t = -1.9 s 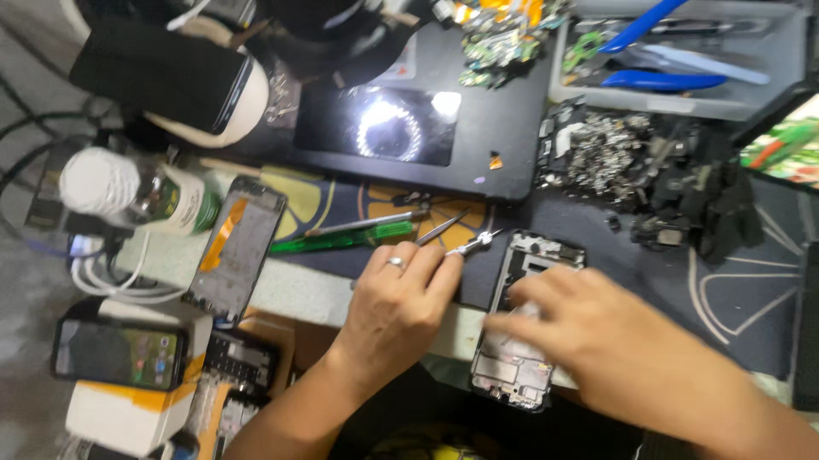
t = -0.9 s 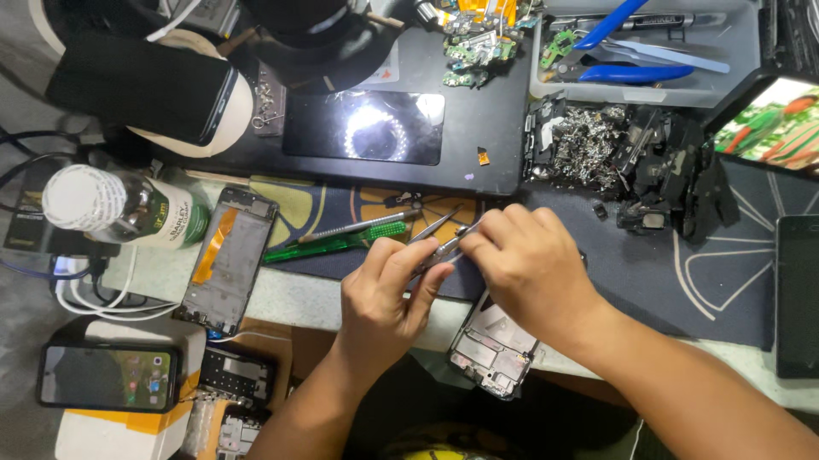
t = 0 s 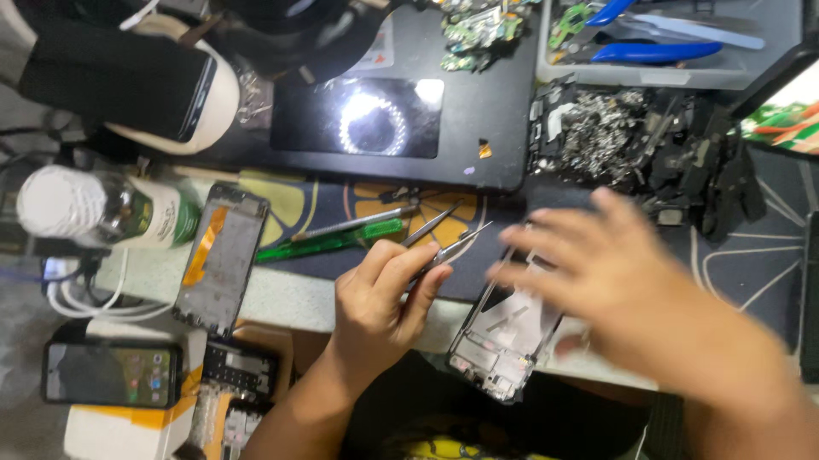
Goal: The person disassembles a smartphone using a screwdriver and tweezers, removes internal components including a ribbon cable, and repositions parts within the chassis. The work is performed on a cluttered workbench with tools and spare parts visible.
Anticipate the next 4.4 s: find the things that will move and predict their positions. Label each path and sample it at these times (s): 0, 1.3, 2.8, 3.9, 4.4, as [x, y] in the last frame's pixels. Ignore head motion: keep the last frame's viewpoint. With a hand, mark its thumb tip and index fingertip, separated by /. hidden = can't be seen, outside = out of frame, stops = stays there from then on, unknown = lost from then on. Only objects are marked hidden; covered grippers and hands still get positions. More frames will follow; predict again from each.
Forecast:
silver phone midframe: [512, 313] [620, 199] hidden hidden hidden
red-capped precision screwdriver: [443, 254] [412, 278] [446, 262] [443, 275] [449, 285]
left hand: [445, 266]/[432, 246] [416, 289]/[403, 266] [441, 273]/[426, 262] [380, 389]/[390, 369] [279, 416]/[274, 394]
right hand: [555, 322]/[496, 267] [726, 136]/[562, 167] [552, 263]/[538, 186] [507, 265]/[487, 258] [508, 273]/[493, 264]

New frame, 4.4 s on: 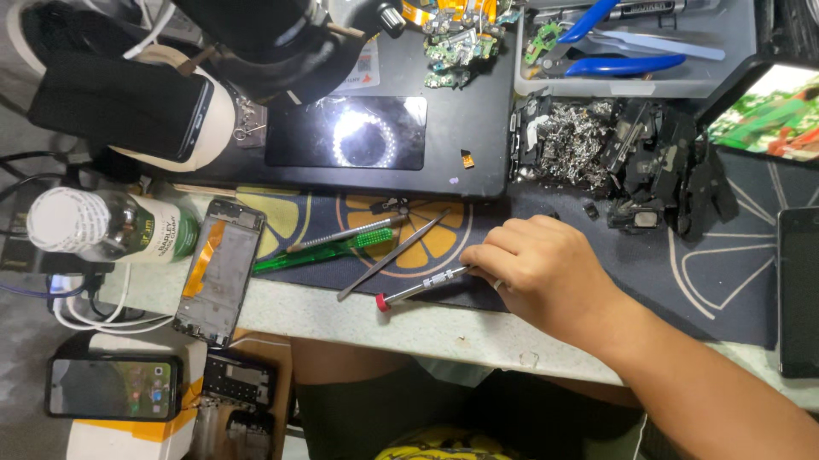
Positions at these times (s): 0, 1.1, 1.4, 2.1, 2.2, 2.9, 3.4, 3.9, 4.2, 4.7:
red-capped precision screwdriver: [433, 281] [427, 270] [430, 272] [439, 271] [439, 270] [509, 177] [500, 185] [492, 190] [504, 187] [520, 196]
black phone chassis with pink sticker: hidden [235, 448] [226, 393] [218, 249] [214, 247] [535, 275] [526, 274] stops
orange ribbon cable: hidden outside [215, 419] [206, 282] [202, 279] [523, 284] [509, 282] stops
left hand: [274, 424]/[269, 401] outside/[204, 452] [243, 429]/[180, 392] [235, 299]/[176, 256] [232, 299]/[172, 257] [486, 333]/[492, 297] [293, 454]/[274, 423] [295, 414]/[297, 399] [405, 279]/[388, 226] [524, 201]/[522, 189]
right hand: [488, 269]/[472, 260] [466, 263]/[466, 251] [470, 268]/[469, 255] [477, 265]/[477, 250] [477, 264]/[477, 249] [554, 199]/[552, 183] [558, 211]/[549, 197] [545, 212]/[541, 198] [555, 200]/[556, 190] [564, 208]/[559, 182]

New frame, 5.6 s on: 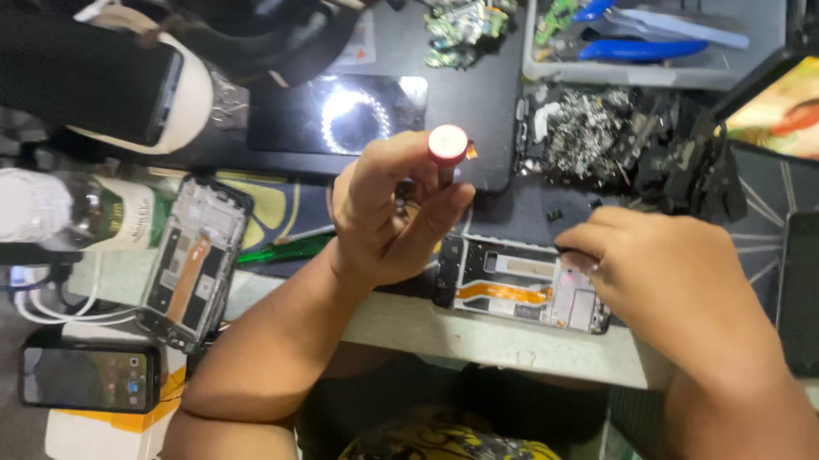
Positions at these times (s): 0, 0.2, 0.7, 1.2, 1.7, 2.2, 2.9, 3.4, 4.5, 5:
red-capped precision screwdriver: [445, 169] [447, 173] [481, 196] [495, 208] [493, 193] [492, 182] [428, 208] hidden [463, 260] [468, 265]
black phone chassis with pink sticker: [522, 284] [526, 289] [524, 294] [525, 288] [528, 287] [526, 286] [526, 286] [525, 289] [523, 242] [522, 243]
left hand: [463, 187]/[446, 148] [462, 188]/[446, 149] [493, 217]/[490, 175] [503, 225]/[503, 190] [504, 206]/[507, 174] [499, 202]/[498, 169] [461, 218]/[450, 160] [479, 223]/[489, 195] [460, 259]/[442, 247] [466, 262]/[446, 251]
right hand: [567, 266]/[564, 246] [578, 272]/[567, 252] [594, 274]/[573, 256] [585, 269]/[567, 254] [560, 272]/[536, 248] [648, 184]/[660, 182] [578, 230]/[571, 208] [575, 270]/[579, 255] [572, 234]/[563, 217] [560, 237]/[544, 228]

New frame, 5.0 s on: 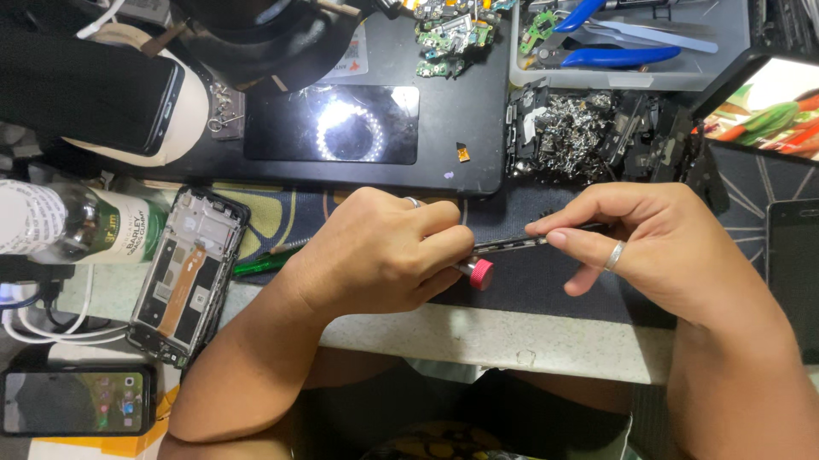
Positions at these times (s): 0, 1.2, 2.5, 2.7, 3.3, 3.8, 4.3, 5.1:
red-capped precision screwdriver: [465, 267] [469, 270] [462, 221] [442, 190] [453, 198] [442, 192] [433, 189] [435, 193]
black phone chassis with pink sticker: [517, 243] [515, 243] [529, 227] [521, 225] [527, 234] [525, 235] [519, 231] [525, 251]
left hand: [462, 264]/[441, 254] [464, 267]/[443, 256] [463, 233]/[459, 210] [460, 206]/[448, 199] [460, 212]/[455, 206] [463, 210]/[463, 207] [461, 208]/[467, 220] [463, 214]/[461, 220]
right hand: [553, 236]/[536, 228] [552, 238]/[537, 232] [584, 202]/[575, 164] [599, 180]/[594, 137] [596, 180]/[577, 153] [618, 170]/[590, 174] [672, 182]/[615, 175] [672, 179]/[625, 171]

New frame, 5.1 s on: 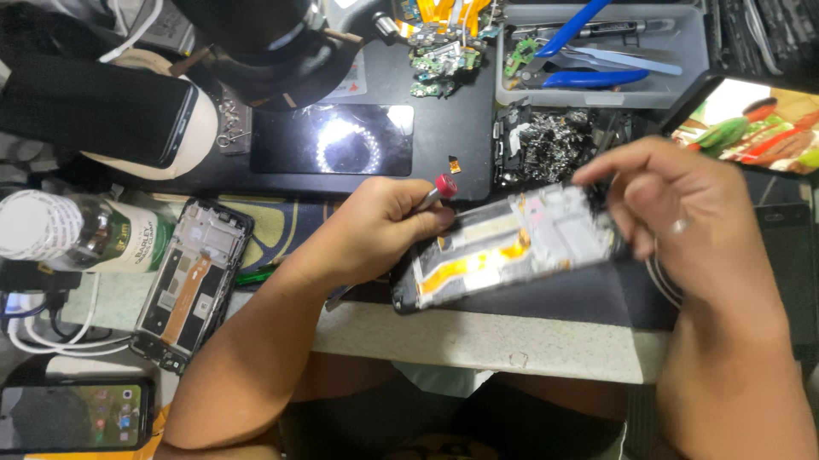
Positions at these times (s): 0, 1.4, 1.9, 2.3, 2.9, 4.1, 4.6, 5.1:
red-capped precision screwdriver: [426, 202] [444, 244] [448, 268] [455, 273] [452, 273] [460, 289] [436, 293] [441, 287]
black phone chassis with pink sticker: [507, 249] [515, 284] [497, 275] [505, 266] [510, 288] [514, 298] [476, 318] [487, 311]
orange ribbon cable: [473, 263] [499, 298] [483, 312] [471, 307] [451, 334] [499, 331] [463, 350] [476, 346]
left hand: [451, 221]/[450, 227] [447, 249]/[443, 234] [436, 286]/[432, 266] [443, 286]/[439, 268] [439, 285]/[438, 266] [446, 300]/[450, 255] [426, 305]/[425, 281] [434, 294]/[426, 274]
right hand: [628, 183]/[592, 179] [571, 293]/[542, 288] [542, 333]/[530, 305] [513, 319]/[511, 308] [481, 427]/[457, 393] [580, 265]/[558, 262] [569, 277]/[551, 273] [543, 303]/[523, 270]

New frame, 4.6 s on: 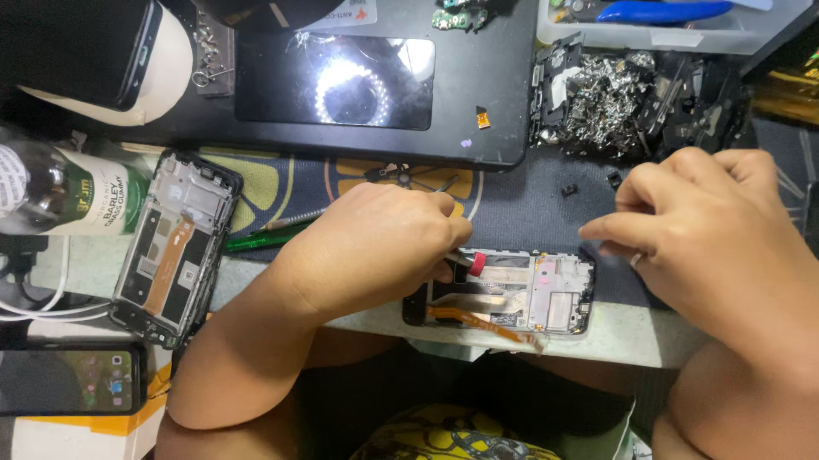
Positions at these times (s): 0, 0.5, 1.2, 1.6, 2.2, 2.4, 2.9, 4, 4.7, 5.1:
red-capped precision screwdriver: [457, 258] [464, 253] [470, 183] [464, 194] [502, 200] [504, 200] [508, 184] [521, 189] [523, 180] hidden
black phone chassis with pink sticker: [502, 290] [515, 282] [498, 262] [508, 251] [514, 256] [512, 256] [509, 250] [518, 248] [518, 245] [513, 244]
orange ribbon cable: [485, 325] [500, 320] [502, 279] [512, 265] stops
left hand: [445, 271]/[444, 244] [455, 260]/[447, 236] [506, 214]/[493, 179] [497, 211]/[489, 167] [508, 205]/[516, 172] [510, 204]/[517, 173] [523, 198]/[516, 166] [519, 204]/[558, 162] [515, 200]/[570, 173] [512, 204]/[565, 171]
right hand: [614, 246]/[594, 240] [579, 273]/[559, 234] [503, 307]/[481, 219] [505, 301]/[512, 211] [514, 304]/[526, 214] [515, 304]/[526, 220] [513, 297]/[522, 211] [519, 302]/[515, 209] [513, 298]/[525, 215] [509, 292]/[517, 213]

